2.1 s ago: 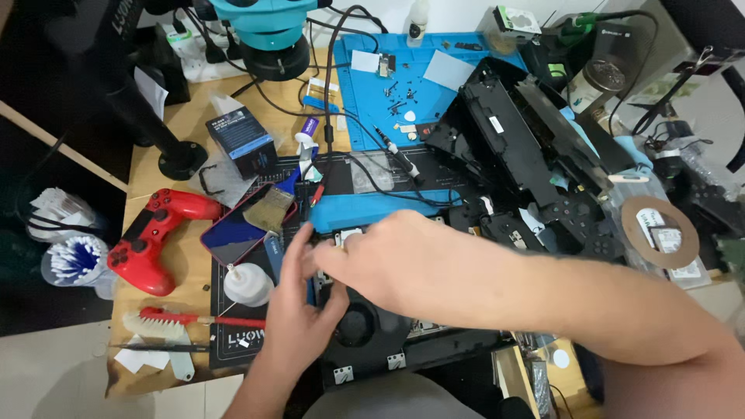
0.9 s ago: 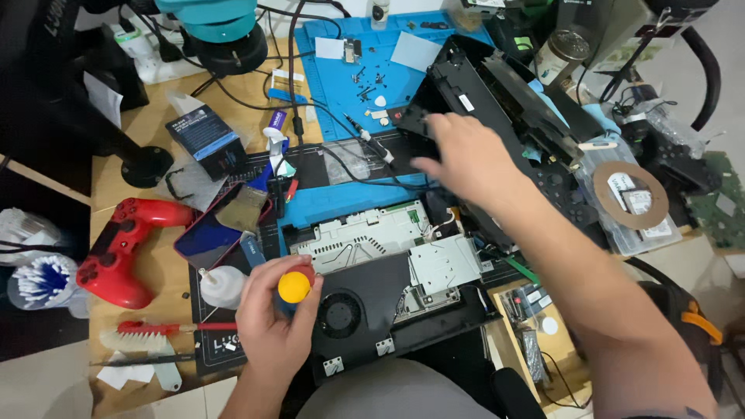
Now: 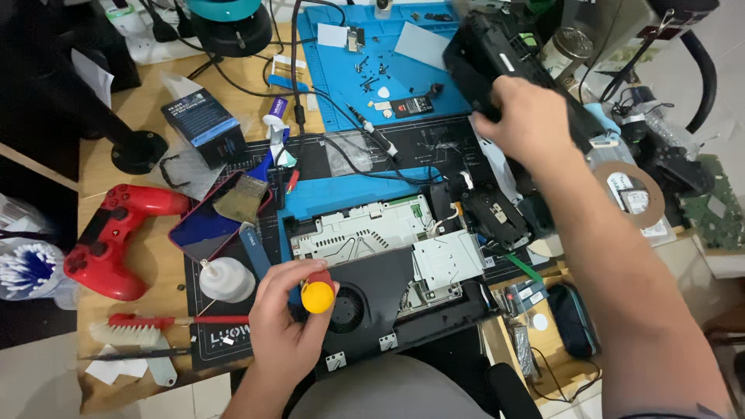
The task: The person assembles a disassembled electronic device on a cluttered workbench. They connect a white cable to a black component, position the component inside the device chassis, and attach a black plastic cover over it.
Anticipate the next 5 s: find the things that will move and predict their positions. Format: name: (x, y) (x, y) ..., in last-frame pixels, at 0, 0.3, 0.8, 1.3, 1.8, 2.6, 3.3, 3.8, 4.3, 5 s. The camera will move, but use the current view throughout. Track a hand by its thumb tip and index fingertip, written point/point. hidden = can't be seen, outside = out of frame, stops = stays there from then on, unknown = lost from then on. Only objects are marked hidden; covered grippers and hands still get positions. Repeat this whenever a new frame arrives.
red and yellow screwdriver: (318, 294) (312, 296) (313, 299) (311, 301) (315, 300) (414, 303) (439, 290) (427, 311) (461, 354) (477, 416)
black plastic console cover: (495, 64) (502, 51) (508, 35) (503, 38) (471, 94) (470, 109) stops
left hand: (333, 288)/(323, 266) (328, 290)/(317, 270) (329, 292)/(317, 270) (328, 291)/(315, 270) (328, 291)/(319, 267) (375, 286)/(392, 281) (359, 295)/(365, 283) (348, 343)/(356, 339) outside/(333, 396) outside
right hand: (477, 114)/(501, 110) (493, 100)/(520, 96) (514, 74)/(538, 65) (496, 87)/(525, 84) (447, 155)/(466, 146) (409, 328)/(422, 285) (480, 292)/(467, 265) (462, 310)/(444, 283) (483, 361)/(475, 315) outside/(500, 372)

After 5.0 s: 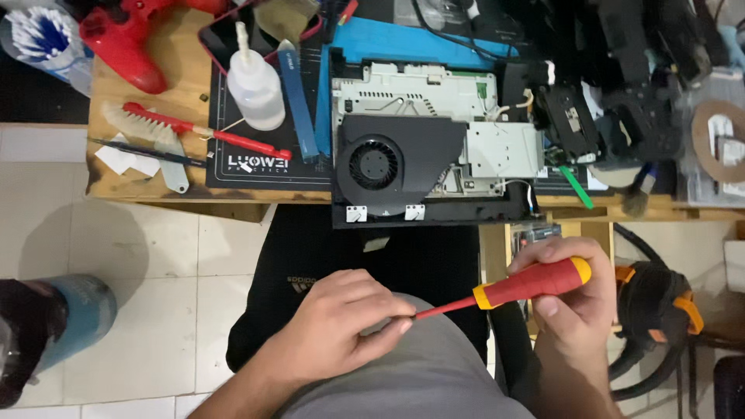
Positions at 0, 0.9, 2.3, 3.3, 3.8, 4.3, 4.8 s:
red and yellow screwdriver: (514, 287) (508, 268) hidden hidden hidden hidden hidden
black optical drive mechanism with white cable: (570, 120) (570, 120) (577, 111) (591, 99) (554, 128) (554, 122) (540, 134)
left hand: (410, 318)/(410, 320) (425, 286)/(428, 258) (443, 297)/(444, 279) (494, 100)/(493, 85) (507, 98)/(523, 78) (511, 90)/(521, 89) (502, 99)/(509, 107)
right hand: (540, 303)/(547, 259) (534, 293)/(512, 279) (561, 128)/(605, 88) (564, 125)/(628, 54) (533, 143)/(551, 92) (544, 143)/(546, 97) (532, 148)/(536, 100)

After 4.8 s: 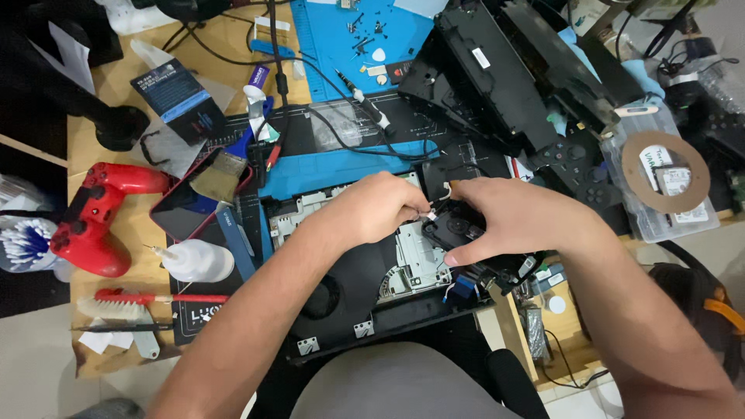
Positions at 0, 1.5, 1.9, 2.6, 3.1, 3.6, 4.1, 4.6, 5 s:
left hand: (417, 210)/(428, 211) (414, 213)/(421, 215) (407, 219)/(416, 213) (408, 215)/(414, 215) stops

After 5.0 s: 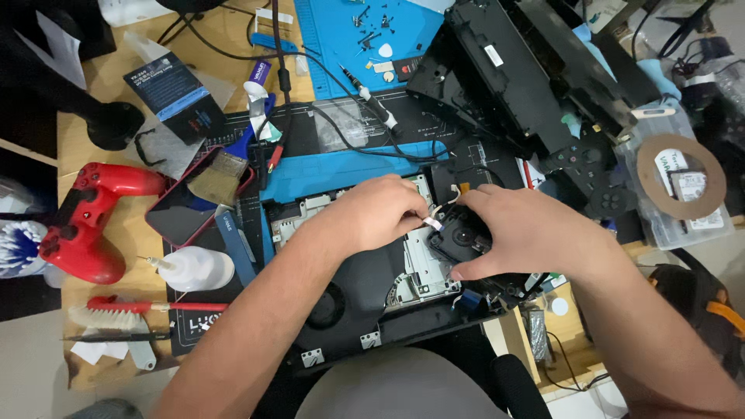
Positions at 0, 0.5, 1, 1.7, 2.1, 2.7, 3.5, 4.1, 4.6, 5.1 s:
left hand: (419, 221)/(421, 222) (423, 218)/(425, 216) (419, 212)/(423, 217) (423, 215)/(423, 213) (422, 214)/(416, 221) (417, 211)/(403, 227) (419, 211)/(403, 225) (424, 207)/(408, 222) (422, 211)/(406, 226) (408, 209)/(409, 208)

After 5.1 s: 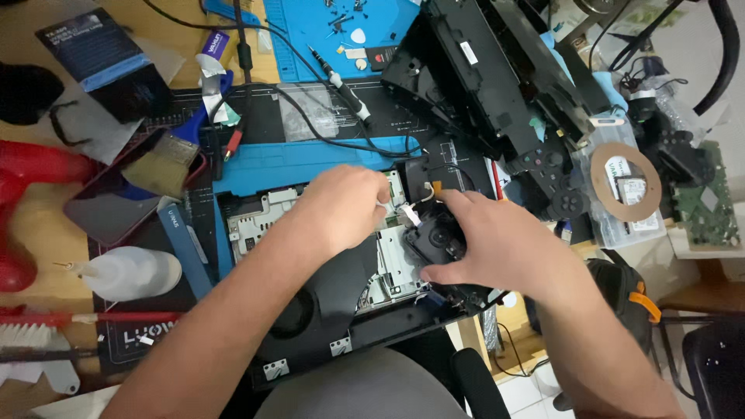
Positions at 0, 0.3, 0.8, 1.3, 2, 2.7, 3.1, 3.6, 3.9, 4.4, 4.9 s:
black optical drive mechanism with white cable: (440, 240) (446, 241) (440, 278) (436, 282) (444, 283) (448, 272) (433, 258) (405, 272) (407, 273) (409, 266) (421, 268)
left hand: (379, 206)/(380, 204) (384, 211)/(383, 199) (434, 286)/(439, 231) (439, 290)/(439, 237) (458, 301)/(456, 241) (456, 290)/(458, 236) (443, 264)/(442, 221) (386, 234)/(384, 223) (391, 224)/(387, 226) (391, 216)/(387, 221) (418, 318)/(394, 236)
right hand: (427, 280)/(441, 201) (429, 277)/(441, 202) (429, 322)/(449, 224) (465, 277)/(478, 245) (465, 249)/(465, 242) (462, 227)/(466, 228) (450, 210)/(441, 210) (414, 208)/(410, 208) (411, 205)/(409, 207) (407, 211)/(410, 212) (433, 205)/(427, 208)

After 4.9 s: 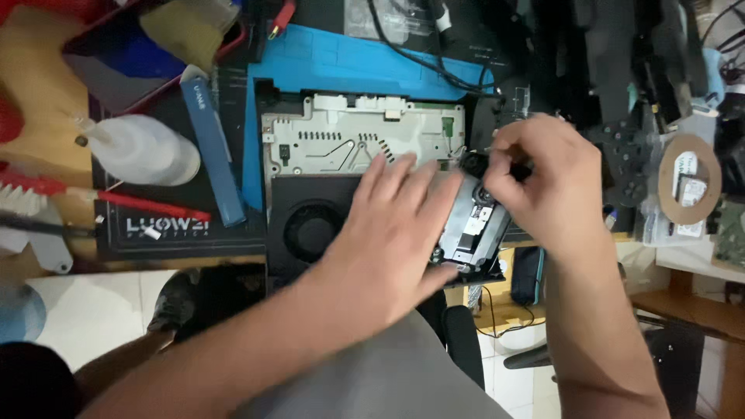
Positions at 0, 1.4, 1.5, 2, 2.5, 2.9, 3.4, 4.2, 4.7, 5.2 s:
black optical drive mechanism with white cable: (475, 221) (490, 230) (493, 230) (477, 222) (478, 220) (476, 231) (474, 230) stops
left hand: (455, 272)/(458, 179) (467, 271)/(477, 256) (473, 272)/(484, 254) (455, 263)/(464, 255) (466, 271)/(470, 249) (459, 278)/(471, 259) (459, 272)/(463, 260) (444, 265)/(453, 259) stops
right hand: (506, 152)/(500, 154) (466, 156)/(484, 170) (469, 152)/(485, 168) (459, 156)/(473, 165) (456, 159)/(449, 164) (449, 164)/(445, 165) (456, 159)/(440, 161) (451, 164)/(441, 162) stops

